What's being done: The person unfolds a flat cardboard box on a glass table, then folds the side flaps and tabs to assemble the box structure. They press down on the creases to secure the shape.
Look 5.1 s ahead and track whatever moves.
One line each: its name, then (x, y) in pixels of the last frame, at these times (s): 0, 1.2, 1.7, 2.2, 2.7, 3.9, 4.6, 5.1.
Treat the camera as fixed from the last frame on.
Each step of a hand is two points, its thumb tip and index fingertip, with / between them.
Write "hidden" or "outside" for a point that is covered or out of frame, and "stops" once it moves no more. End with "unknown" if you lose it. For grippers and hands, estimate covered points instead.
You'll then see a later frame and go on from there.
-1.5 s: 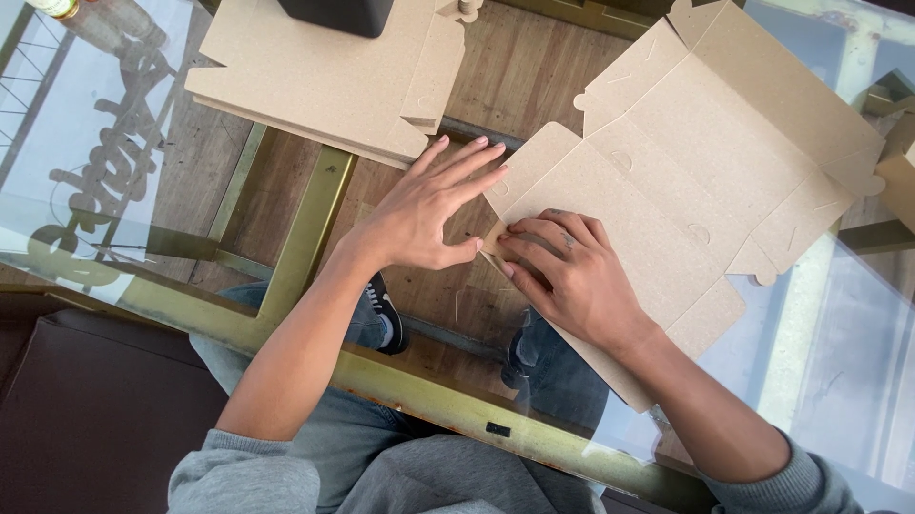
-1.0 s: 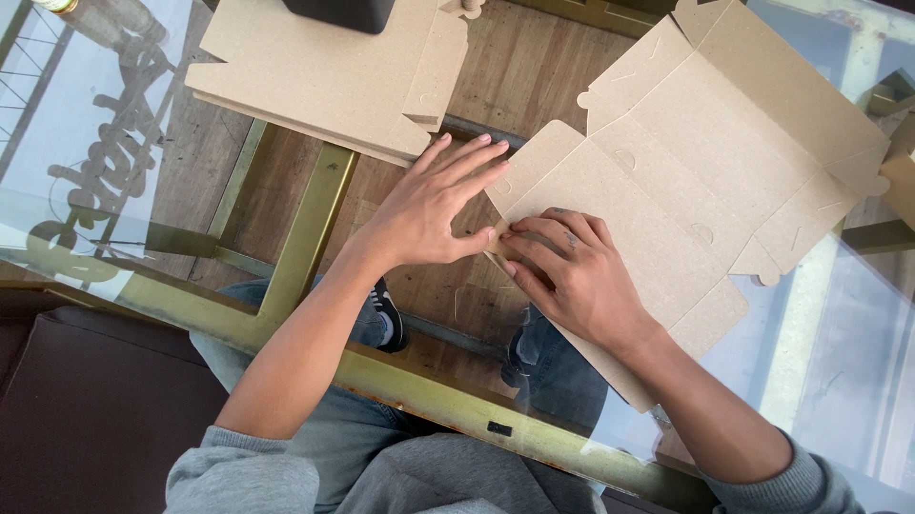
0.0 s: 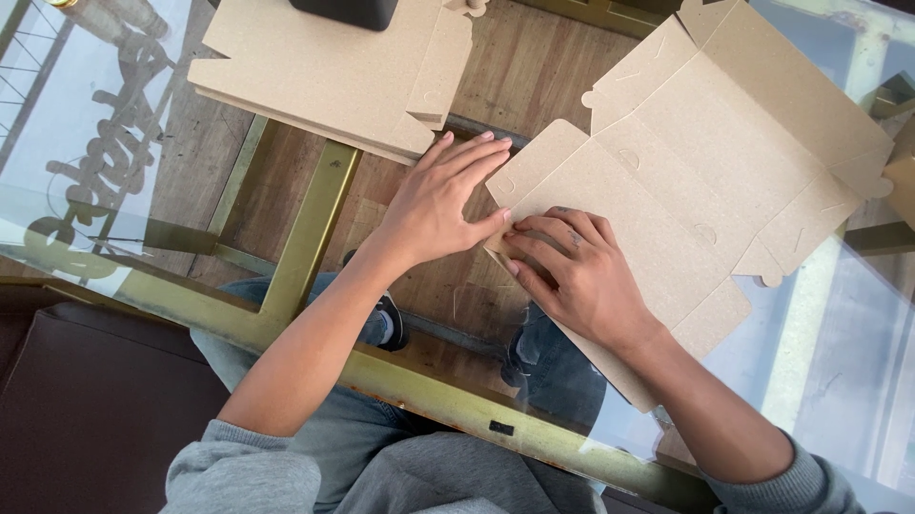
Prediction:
left hand: (503, 218)/(513, 156) (503, 218)/(514, 158) (488, 230)/(517, 168) (488, 241)/(521, 170) (500, 231)/(520, 165) (500, 230)/(521, 157) (488, 241)/(521, 162) (497, 233)/(520, 161)

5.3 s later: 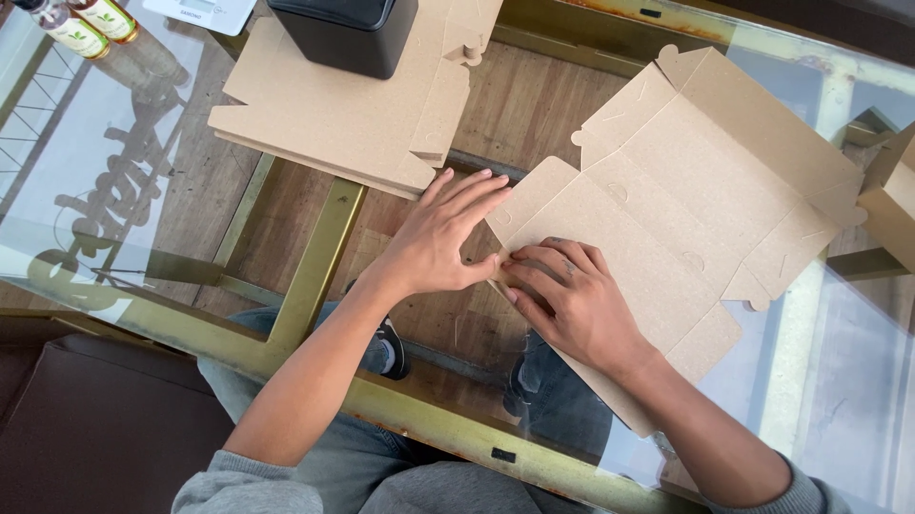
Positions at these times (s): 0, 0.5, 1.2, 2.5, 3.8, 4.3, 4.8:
small cardboard scrap: (499, 267) (500, 268) (499, 267) (499, 266) (499, 265) (496, 264) (549, 263)
left hand: (492, 265)/(512, 195) (492, 266)/(513, 195) (495, 264)/(513, 193) (495, 256)/(514, 197) (489, 269)/(518, 199) (487, 258)/(515, 195) (485, 218)/(479, 234)
right hand: (508, 292)/(504, 270) (508, 292)/(505, 271) (509, 291)/(505, 271) (509, 292)/(507, 269) (509, 291)/(506, 268) (507, 293)/(505, 268) (548, 269)/(539, 273)

